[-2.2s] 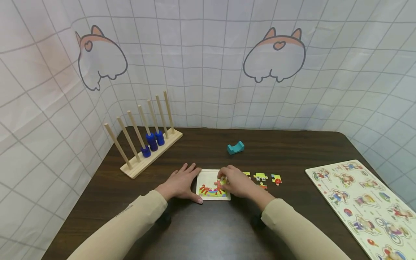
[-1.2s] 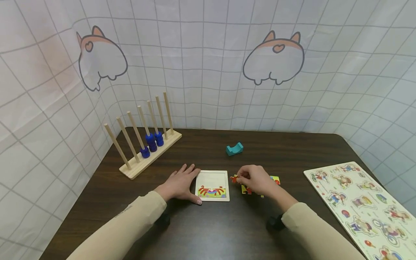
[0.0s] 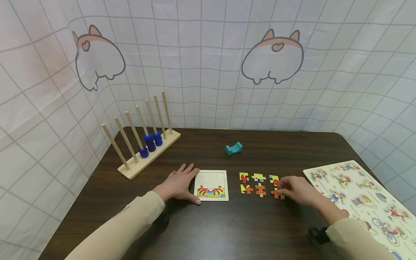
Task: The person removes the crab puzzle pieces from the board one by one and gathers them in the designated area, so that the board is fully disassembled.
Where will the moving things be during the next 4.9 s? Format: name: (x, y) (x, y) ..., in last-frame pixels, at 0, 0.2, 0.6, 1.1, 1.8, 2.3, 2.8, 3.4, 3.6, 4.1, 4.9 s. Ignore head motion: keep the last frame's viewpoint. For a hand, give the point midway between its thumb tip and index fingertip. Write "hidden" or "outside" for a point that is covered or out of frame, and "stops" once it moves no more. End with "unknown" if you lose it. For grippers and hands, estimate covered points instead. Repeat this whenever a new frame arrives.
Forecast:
right hand: (274, 189) (275, 189) (277, 193) (276, 190) (276, 190) (276, 190) (276, 190) (270, 183) (252, 181) (211, 186) (202, 188)

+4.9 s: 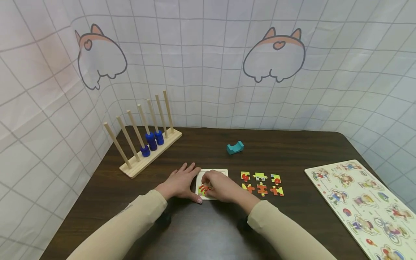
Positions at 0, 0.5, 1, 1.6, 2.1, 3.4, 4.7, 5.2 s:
yellow corner jigsaw piece with crab legs: (203, 191) (203, 190) (216, 180) (246, 196) (247, 203) hidden (249, 202) hidden
right hand: (204, 187) (203, 184) (217, 174) (244, 189) (249, 196) unknown

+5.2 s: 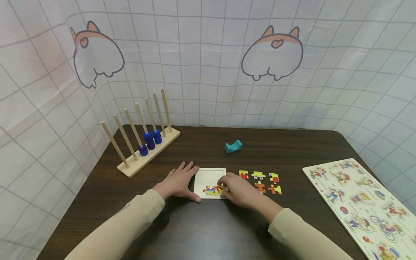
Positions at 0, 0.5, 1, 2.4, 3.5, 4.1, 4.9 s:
jigsaw edge piece with purple and blue stripes: (211, 191) (210, 191) (210, 191) (251, 187) (262, 203) stops
right hand: (219, 188) (213, 189) (212, 188) (251, 182) (263, 196) (263, 202) (263, 201)

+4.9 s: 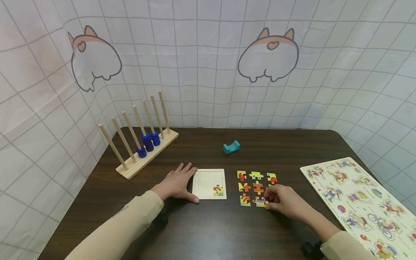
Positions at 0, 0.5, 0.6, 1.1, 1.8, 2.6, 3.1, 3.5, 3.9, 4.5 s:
crab legs jigsaw piece with blue corner: (218, 191) (218, 191) (218, 191) (218, 191) (218, 191) (218, 190) (218, 191) (233, 182) (262, 180) (281, 198)
right hand: (261, 201) (261, 201) (261, 201) (255, 192) (217, 189) (217, 188) (217, 188) (233, 182) (260, 180) (280, 193)

